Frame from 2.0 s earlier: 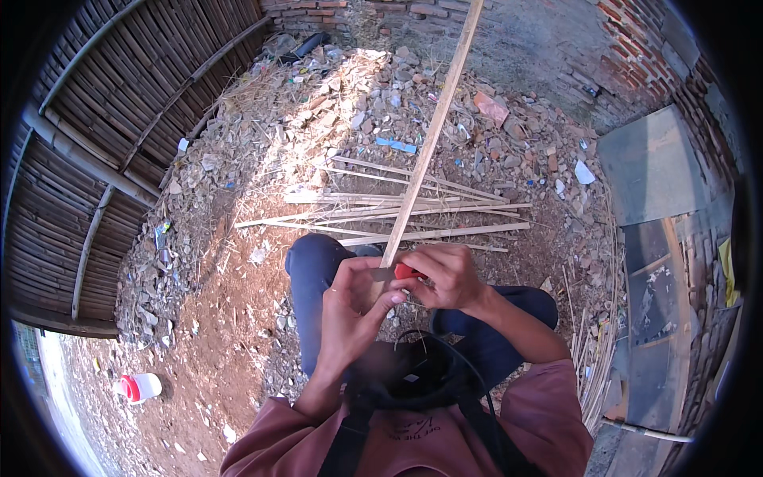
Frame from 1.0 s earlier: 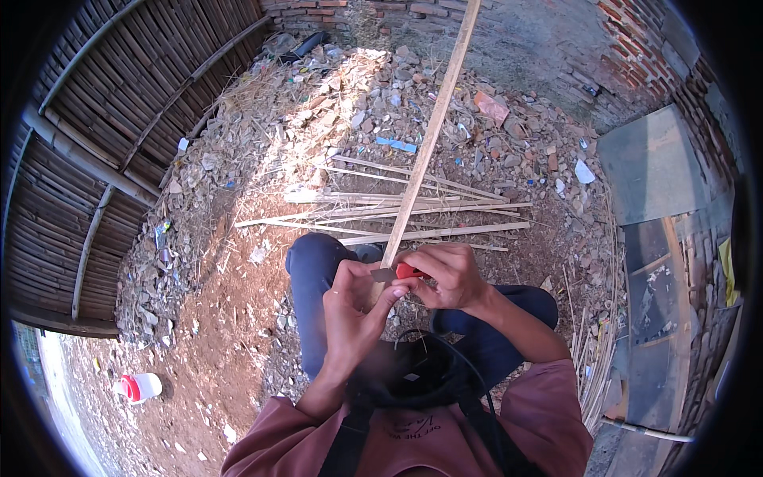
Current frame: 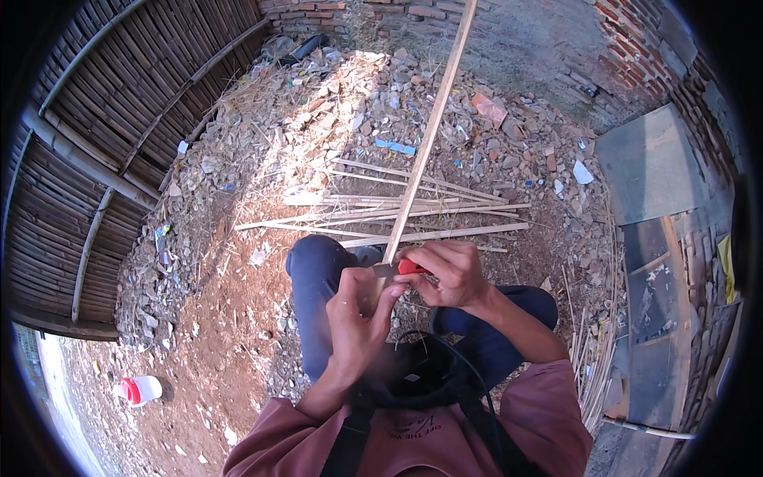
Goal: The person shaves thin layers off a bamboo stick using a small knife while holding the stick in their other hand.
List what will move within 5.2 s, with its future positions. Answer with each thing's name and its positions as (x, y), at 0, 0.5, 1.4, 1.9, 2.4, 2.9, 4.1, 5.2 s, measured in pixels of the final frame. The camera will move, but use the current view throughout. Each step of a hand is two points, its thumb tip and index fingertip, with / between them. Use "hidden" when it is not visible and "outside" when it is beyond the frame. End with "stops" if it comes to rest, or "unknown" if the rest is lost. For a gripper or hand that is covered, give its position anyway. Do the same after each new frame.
long flat bamboo strip: (417, 171) (424, 175) (426, 183) (426, 195) (424, 200) (412, 210) (386, 264) (451, 186)
red utility knife: (409, 266) (439, 236) (409, 268) (413, 263) (437, 237) (442, 220) (524, 158) (485, 189)
left hand: (399, 283)/(373, 282) (397, 292)/(383, 282) (398, 282)/(387, 267) (401, 282)/(382, 262) (399, 293)/(382, 269) (383, 301)/(371, 281) (346, 349)/(339, 335) (396, 284)/(388, 269)
right hand: (397, 278)/(406, 259) (420, 249)/(428, 228) (398, 278)/(406, 256) (401, 271)/(408, 250) (419, 244)/(429, 227) (428, 225)/(437, 212) (515, 149)/(514, 157) (461, 179)/(444, 166)

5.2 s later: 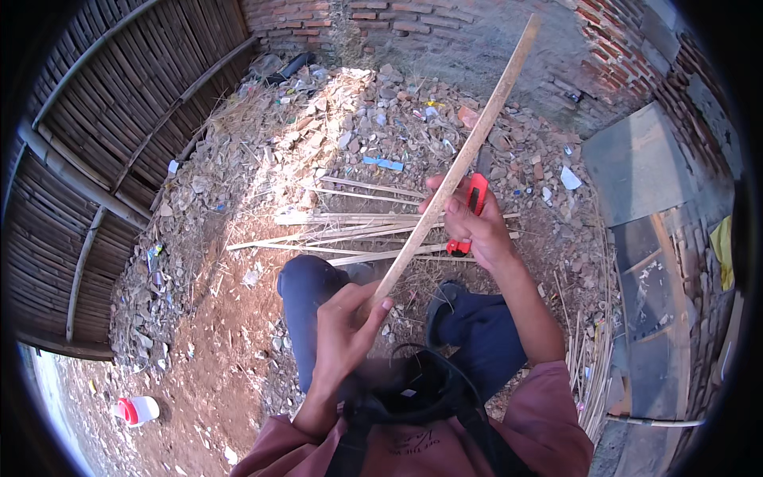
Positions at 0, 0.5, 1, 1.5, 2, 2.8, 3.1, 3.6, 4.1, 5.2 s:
long flat bamboo strip: (439, 203) (431, 202) (411, 170) (399, 178) (393, 179) (386, 181) (386, 182) (381, 181) (392, 179) (421, 252)
red utility knife: (472, 204) (478, 195) (409, 255) (388, 283) (385, 280) (383, 277) (383, 277) (386, 267) (403, 241) (503, 146)
left hand: (390, 301)/(381, 287) (390, 295)/(390, 294) (380, 283)/(382, 295) (398, 304)/(382, 283) (395, 300)/(375, 276) (391, 292)/(376, 286) (392, 288)/(378, 282) (394, 281)/(373, 292) (391, 291)/(367, 304) (376, 360)/(356, 365)
right hand: (449, 195)/(432, 183) (451, 193)/(442, 187) (396, 269)/(403, 252) (380, 297)/(384, 274) (382, 291)/(376, 271) (386, 286)/(380, 265) (384, 284)/(379, 261) (386, 276)/(380, 253) (396, 248)/(397, 227) (504, 135)/(500, 134)

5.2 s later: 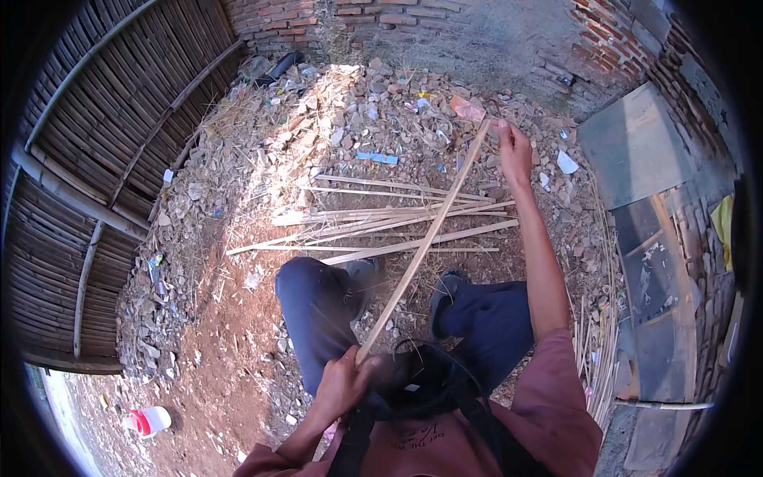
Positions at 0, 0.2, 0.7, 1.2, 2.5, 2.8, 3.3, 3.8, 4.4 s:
long flat bamboo strip: (424, 246) (413, 230) (412, 180) (390, 173) (383, 165) (378, 163) (381, 167) (377, 158) (401, 163)
red utility knife: (504, 135) (513, 177) (471, 166) (399, 275) (388, 269) (387, 260) (389, 268) (386, 256) (415, 223)
left hand: (382, 356)/(363, 361) (362, 342)/(349, 352) (374, 295)/(367, 310) (398, 294)/(372, 284) (391, 277)/(377, 265) (388, 273)/(380, 261) (395, 282)/(389, 275) (393, 264)/(383, 272) (401, 279)/(381, 294)
right hand: (504, 124)/(500, 123) (499, 168)/(505, 174) (464, 174)/(463, 171) (394, 291)/(392, 270) (388, 279)/(382, 258) (387, 272)/(381, 248) (390, 279)/(379, 257) (384, 269)/(378, 246) (405, 233)/(406, 210)

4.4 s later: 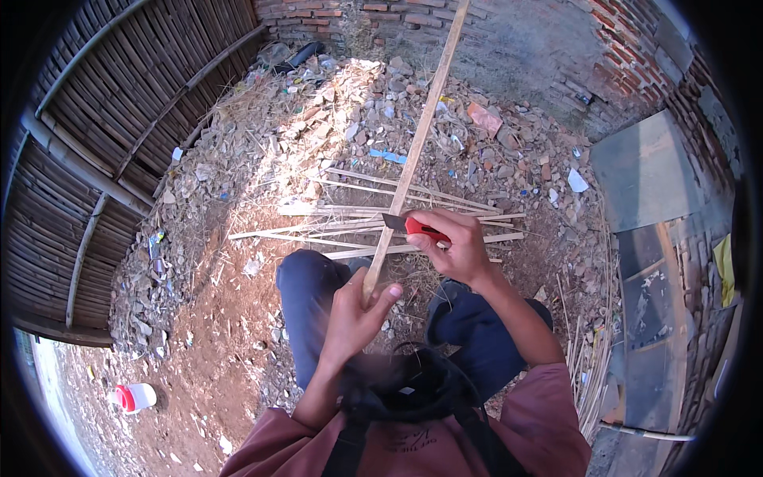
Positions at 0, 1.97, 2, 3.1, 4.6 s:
long flat bamboo strip: (410, 166) (422, 184) (423, 184) (424, 183) (392, 175)
red utility knife: (420, 228) (426, 237) (422, 240) (427, 233) (463, 209)
left hand: (400, 283)/(379, 296) (385, 296)/(371, 305) (386, 295)/(372, 304) (378, 301)/(366, 311) (357, 292)/(353, 305)
right hand: (408, 238)/(412, 214) (415, 244)/(419, 225) (412, 248)/(417, 229) (414, 242)/(423, 225) (453, 190)/(441, 195)

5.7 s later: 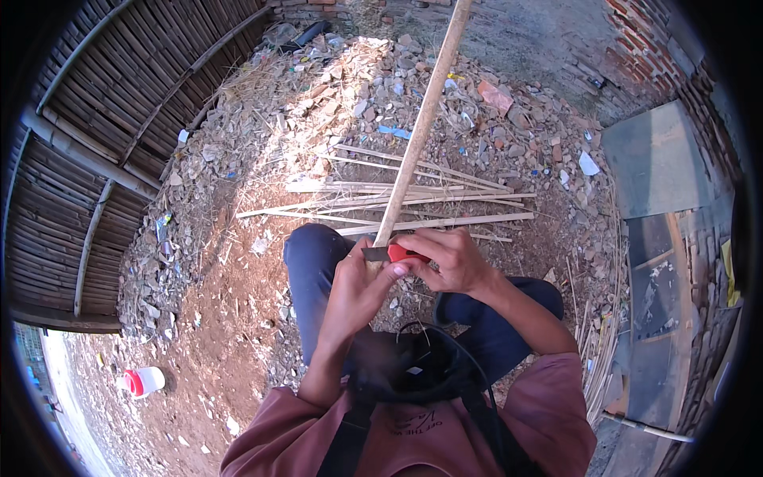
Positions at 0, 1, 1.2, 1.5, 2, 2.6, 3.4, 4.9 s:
long flat bamboo strip: (414, 149) (402, 143) (414, 147) (427, 153) (439, 158) (409, 168) (404, 149) (405, 153)
red utility knife: (402, 253) (398, 240) (434, 189) (451, 183) (464, 171) (491, 152) (394, 255) (408, 228)
left hand: (405, 265)/(394, 253) (402, 251)/(395, 256) (403, 265)/(390, 277) (405, 270)/(395, 277) (398, 278)/(389, 295) (380, 284)/(362, 291) (401, 272)/(383, 259) (395, 262)/(370, 275)
right hand: (401, 263)/(397, 243) (401, 249)/(398, 226) (424, 207)/(425, 184) (441, 192)/(445, 174) (463, 175)/(466, 157) (484, 160)/(485, 158) (395, 266)/(392, 247) (400, 241)/(405, 222)

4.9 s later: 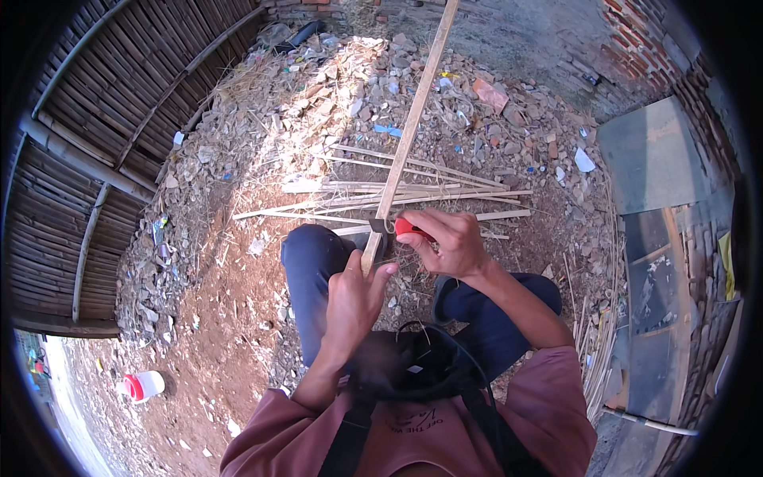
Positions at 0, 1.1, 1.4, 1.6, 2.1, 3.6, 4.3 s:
long flat bamboo strip: (403, 151) (420, 223) (407, 205) (406, 177) (444, 165) (463, 168) (412, 144)
red utility knife: (407, 227) (502, 117) (510, 184) (517, 182) (478, 191) (482, 200) (408, 249)
left hand: (394, 261)/(369, 274) (369, 343)/(346, 345) (360, 328)/(341, 336) (348, 299)/(341, 316) (382, 276)/(378, 295) (394, 271)/(413, 281) (395, 264)/(388, 262)
right hand: (399, 240)/(403, 221) (500, 119)/(499, 114) (499, 183)/(514, 185) (503, 181)/(518, 192) (453, 188)/(442, 172) (449, 200)/(448, 192) (404, 259)/(408, 239)

